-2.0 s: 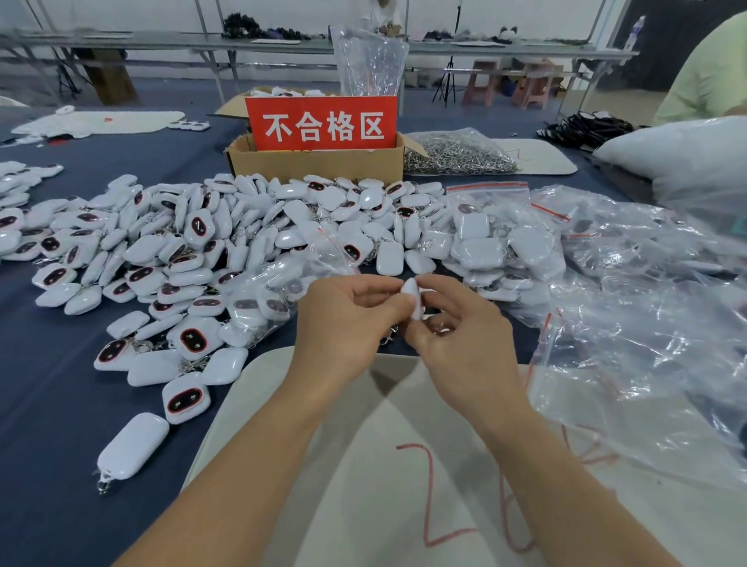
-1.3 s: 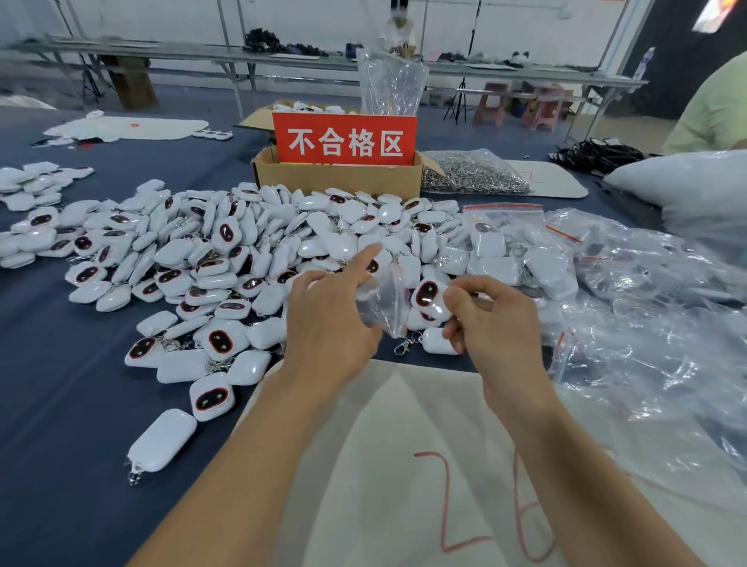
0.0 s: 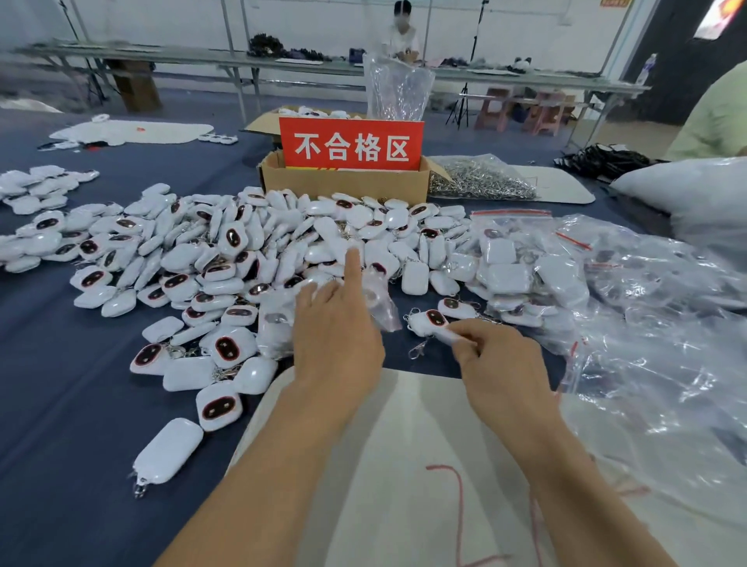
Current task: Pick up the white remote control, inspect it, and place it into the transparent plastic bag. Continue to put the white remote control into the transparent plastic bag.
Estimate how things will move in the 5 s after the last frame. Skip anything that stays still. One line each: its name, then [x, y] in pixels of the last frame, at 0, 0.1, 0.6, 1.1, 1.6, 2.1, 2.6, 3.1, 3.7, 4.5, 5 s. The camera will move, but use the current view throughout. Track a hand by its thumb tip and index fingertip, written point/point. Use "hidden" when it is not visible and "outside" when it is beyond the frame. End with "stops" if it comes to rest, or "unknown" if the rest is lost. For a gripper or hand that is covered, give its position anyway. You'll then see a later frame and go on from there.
transparent zip bag of remotes: [333, 310] [329, 309] [323, 315] [323, 315] [368, 321] [377, 321] [374, 329] [384, 329] [397, 331] [420, 326] [346, 323]
white remote control: [449, 336] [460, 335] [448, 331] [452, 337] [455, 336] [477, 328] [457, 332] [460, 334] [453, 313] [478, 303] [438, 315]
left hand: [371, 327]/[350, 245] [387, 339]/[362, 255] [457, 336]/[460, 320] [446, 324]/[454, 325] [400, 327]/[416, 267] [420, 335]/[426, 266] [440, 322]/[453, 302] [447, 315]/[456, 300] [439, 301]/[438, 290] [427, 299]/[429, 286] [428, 329]/[428, 286]
right hand: [461, 340]/[438, 329] [473, 329]/[446, 326] [453, 336]/[461, 317] [455, 329]/[444, 332] [454, 326]/[447, 322] [475, 320]/[467, 317] [455, 327]/[447, 323] [446, 340]/[444, 325] [441, 335]/[464, 302] [484, 312]/[477, 308] [444, 326]/[450, 321]

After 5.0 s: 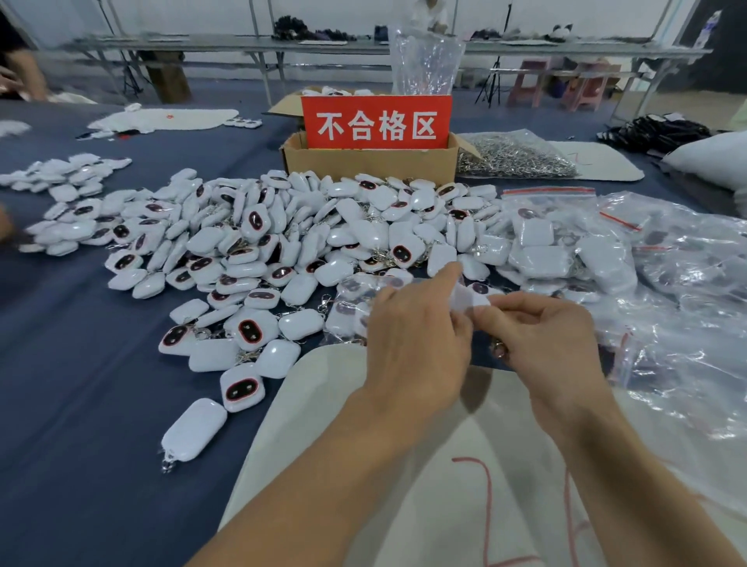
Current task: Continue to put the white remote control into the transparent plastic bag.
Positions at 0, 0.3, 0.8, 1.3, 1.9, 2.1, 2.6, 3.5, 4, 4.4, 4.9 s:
transparent zip bag of remotes: [368, 306] [364, 312] [419, 322] [406, 314] [357, 311] stops
white remote control: hidden hidden hidden [510, 322] [485, 318] [481, 320] [485, 319] [478, 300] [475, 297] [470, 294] [484, 286]
left hand: [455, 314]/[456, 269] [473, 297]/[488, 260] [330, 283]/[356, 247] [419, 329]/[417, 266] [492, 321]/[499, 287] [488, 318]/[490, 291] [472, 314]/[481, 300] [479, 297]/[486, 290] [476, 292]/[488, 268] [471, 283]/[475, 274] [466, 270]/[475, 296]
right hand: [473, 311]/[480, 307] [458, 329]/[446, 340] [510, 304]/[493, 301] [502, 334]/[501, 289] [490, 316]/[497, 298] [487, 335]/[480, 294] [489, 317]/[487, 327] [477, 312]/[480, 291] [493, 305]/[460, 292] [465, 325]/[469, 275] [472, 310]/[463, 297]

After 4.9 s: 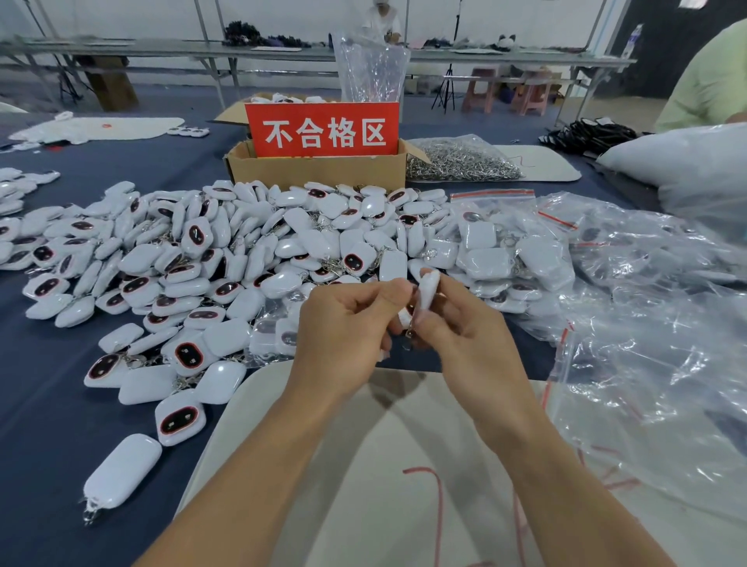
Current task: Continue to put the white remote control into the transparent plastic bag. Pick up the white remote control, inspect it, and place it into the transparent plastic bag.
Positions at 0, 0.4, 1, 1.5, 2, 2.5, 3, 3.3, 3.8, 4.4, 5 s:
transparent zip bag of remotes: [275, 327] [303, 327] [299, 327] [277, 327] [327, 330] [361, 337] [320, 327] [312, 325] [291, 330] [282, 330] [278, 332]
white remote control: [426, 291] [447, 310] [437, 307] [406, 303] hidden hidden hidden hidden hidden hidden hidden
white remote control: [403, 314] [403, 314] hidden hidden hidden hidden [412, 321] [404, 328] [408, 332] [433, 315] [418, 308]
left hand: [406, 276]/[417, 303] [405, 306]/[377, 298] [388, 303]/[385, 297] [384, 304]/[397, 250] [174, 272]/[173, 234] [370, 305]/[368, 269] [345, 332]/[357, 335] [379, 325]/[392, 284] [398, 331]/[396, 281] [404, 322]/[407, 310] [410, 300]/[423, 290]
right hand: [417, 316]/[408, 303] [455, 318]/[421, 306] [435, 328]/[412, 308] [394, 318]/[394, 316] [392, 332]/[378, 323] [440, 312]/[417, 305] [417, 332]/[418, 312] [429, 341]/[425, 324] [426, 341]/[419, 330] [420, 327]/[435, 325] [422, 309]/[403, 322]

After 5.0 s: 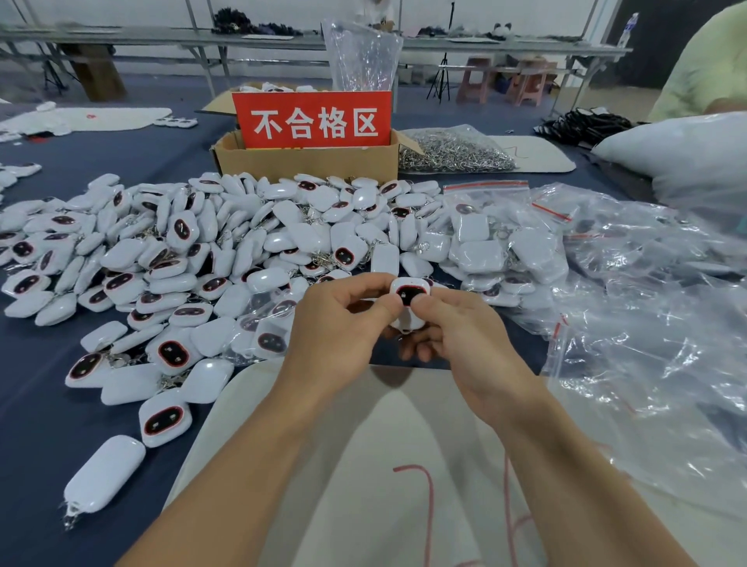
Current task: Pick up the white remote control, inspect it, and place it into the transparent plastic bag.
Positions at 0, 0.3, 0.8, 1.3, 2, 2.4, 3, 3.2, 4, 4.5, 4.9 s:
transparent zip bag of remotes: [266, 327] [266, 327] [266, 327] [270, 327] [265, 328] [315, 321] [305, 319] [305, 318] [327, 327] [345, 329] [345, 329]
white remote control: [409, 303] [404, 306] [409, 299] [402, 300] [405, 303] [410, 283] [412, 297] [410, 299] hidden hidden hidden
left hand: [399, 296]/[413, 285] [397, 299]/[411, 287] [403, 297]/[413, 282] [387, 301]/[388, 289] [401, 304]/[395, 292] [365, 275]/[366, 281] [374, 305]/[359, 330] [362, 300]/[354, 329] [204, 261]/[223, 243] [325, 306]/[316, 301] [290, 282]/[301, 268]
right hand: [413, 304]/[394, 318] [411, 306]/[387, 315] [400, 319]/[386, 321] [416, 310]/[397, 302] [417, 288]/[397, 307] [419, 296]/[420, 308] [415, 314]/[411, 287] [415, 316]/[408, 286] [395, 316]/[407, 348] [386, 334]/[402, 333] [382, 337]/[388, 337]

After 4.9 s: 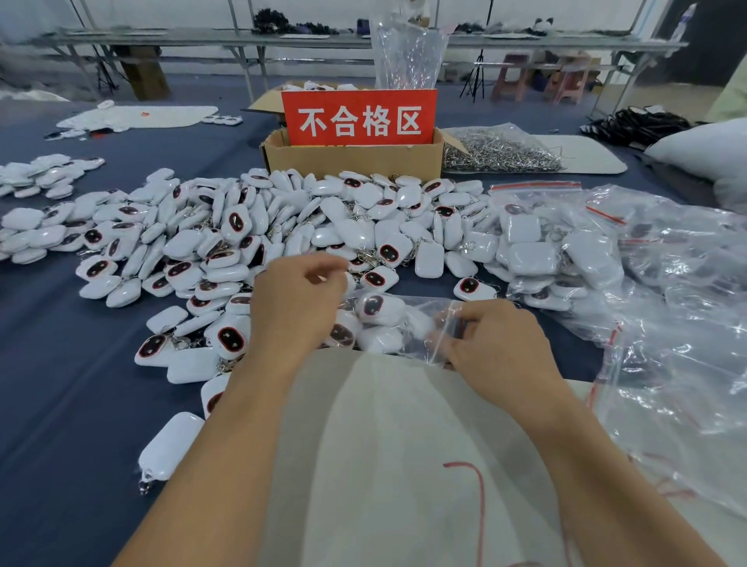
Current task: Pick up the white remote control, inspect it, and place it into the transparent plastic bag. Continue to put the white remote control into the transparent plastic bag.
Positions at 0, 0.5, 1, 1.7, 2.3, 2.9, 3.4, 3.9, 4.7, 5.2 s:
transparent zip bag of remotes: [391, 325] [395, 325] [414, 327] [368, 323] [331, 322] [332, 322] [329, 320] [330, 322] [337, 315] [324, 323]
white remote control: [474, 290] [480, 302] [486, 314] [460, 310] [456, 310] [458, 310] [457, 297] [466, 301] [451, 315] hidden
left hand: [342, 276]/[354, 263] [314, 272]/[338, 250] [408, 296]/[409, 272] [427, 293]/[431, 274] [450, 299]/[461, 271] [452, 301]/[461, 274] [453, 293]/[457, 279] [449, 295]/[456, 297] [422, 304]/[433, 255] [404, 289]/[434, 237]
right hand: [430, 334]/[436, 334] [479, 333]/[453, 286] [489, 320]/[476, 305] [458, 309]/[441, 296] [459, 314]/[435, 296] [461, 339]/[433, 295] [455, 315]/[451, 278] [459, 309]/[449, 291] [455, 321]/[451, 299] [431, 338]/[396, 294]

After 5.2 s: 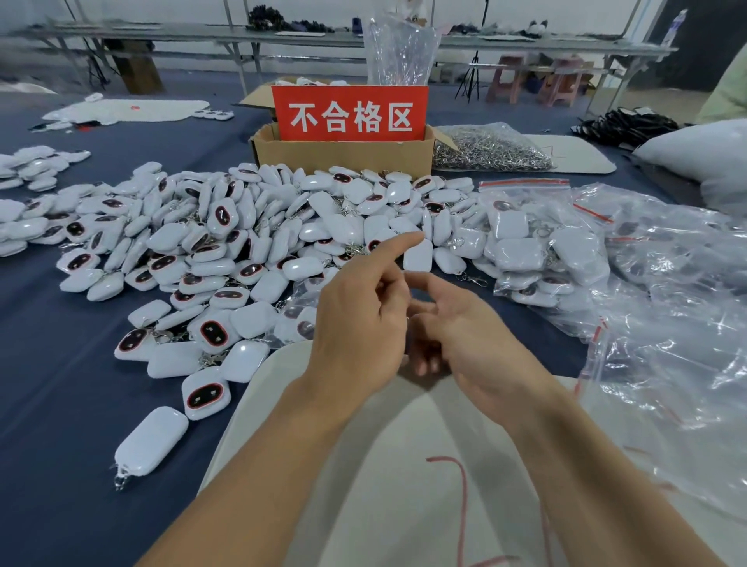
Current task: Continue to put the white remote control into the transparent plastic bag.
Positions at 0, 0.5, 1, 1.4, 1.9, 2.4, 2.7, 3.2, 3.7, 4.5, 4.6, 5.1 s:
transparent zip bag of remotes: [306, 316] [333, 261] [378, 305] [388, 315] [374, 314] [375, 312] [399, 316] stops
white remote control: [418, 255] [418, 255] [462, 277] [476, 300] [466, 302] [458, 307] [464, 304] [473, 294] [454, 307] [460, 304] [462, 303] [450, 291]
left hand: [390, 283]/[420, 230] [309, 238]/[295, 179] [345, 262]/[372, 251] [373, 285]/[397, 276] [323, 296]/[347, 273] [335, 291]/[340, 266] [298, 280]/[316, 237] [246, 277]/[274, 236] [352, 285]/[396, 275] [351, 289]/[396, 282] [357, 290]/[400, 282] [442, 291]/[443, 273]
right hand: [417, 333]/[382, 288] [425, 289]/[424, 242] [468, 268]/[464, 308] [471, 307]/[459, 302] [461, 311]/[450, 309] [456, 317]/[440, 310] [462, 315]/[446, 310] [475, 286]/[458, 280] [453, 301]/[432, 302] [442, 323]/[433, 304] [444, 322]/[435, 304] [456, 306]/[454, 288]

